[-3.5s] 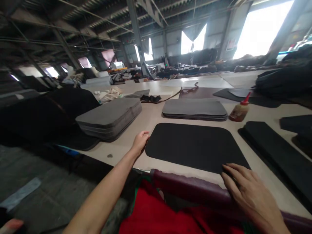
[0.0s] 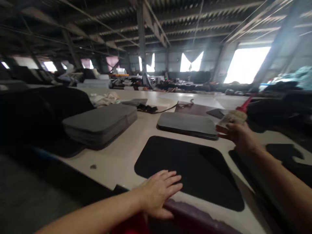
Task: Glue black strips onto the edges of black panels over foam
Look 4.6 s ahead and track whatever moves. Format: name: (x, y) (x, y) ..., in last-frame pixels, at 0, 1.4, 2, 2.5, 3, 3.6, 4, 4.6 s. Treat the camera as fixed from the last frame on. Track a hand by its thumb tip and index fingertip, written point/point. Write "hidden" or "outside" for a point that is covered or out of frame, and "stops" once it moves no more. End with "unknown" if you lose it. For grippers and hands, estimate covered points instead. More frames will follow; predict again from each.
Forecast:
glue bottle with red nozzle: (233, 120) (157, 162) (155, 159) (159, 141) (163, 132) (196, 135) (232, 145) (243, 151)
left hand: (171, 221)/(184, 188) (175, 223)/(183, 189) (176, 224)/(183, 190) (175, 223)/(184, 189) (175, 224)/(184, 189) (175, 227)/(184, 189) (178, 233)/(183, 191) (166, 169)/(165, 152)
right hand: (226, 125)/(223, 119) (157, 162)/(157, 155) (155, 157)/(154, 151) (159, 140)/(159, 136) (162, 130)/(162, 127) (193, 133)/(195, 130) (229, 141)/(232, 138) (241, 147)/(242, 144)

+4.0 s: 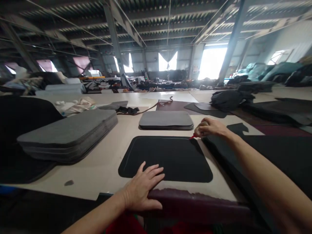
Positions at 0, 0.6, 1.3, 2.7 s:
glue bottle with red nozzle: (201, 131) (209, 133) (232, 165) (139, 160)
left hand: (163, 213)/(166, 178) (150, 164)/(149, 149) (152, 164)/(149, 149) (151, 140)/(150, 146)
right hand: (200, 127)/(201, 125) (208, 131)/(209, 128) (231, 161)/(230, 154) (139, 158)/(138, 151)

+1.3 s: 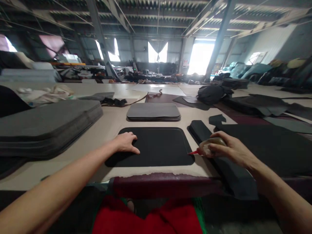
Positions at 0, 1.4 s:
glue bottle with red nozzle: (210, 148) (126, 149)
left hand: (140, 153)/(137, 140) (138, 131)/(138, 137)
right hand: (209, 144)/(209, 139) (126, 147)/(125, 141)

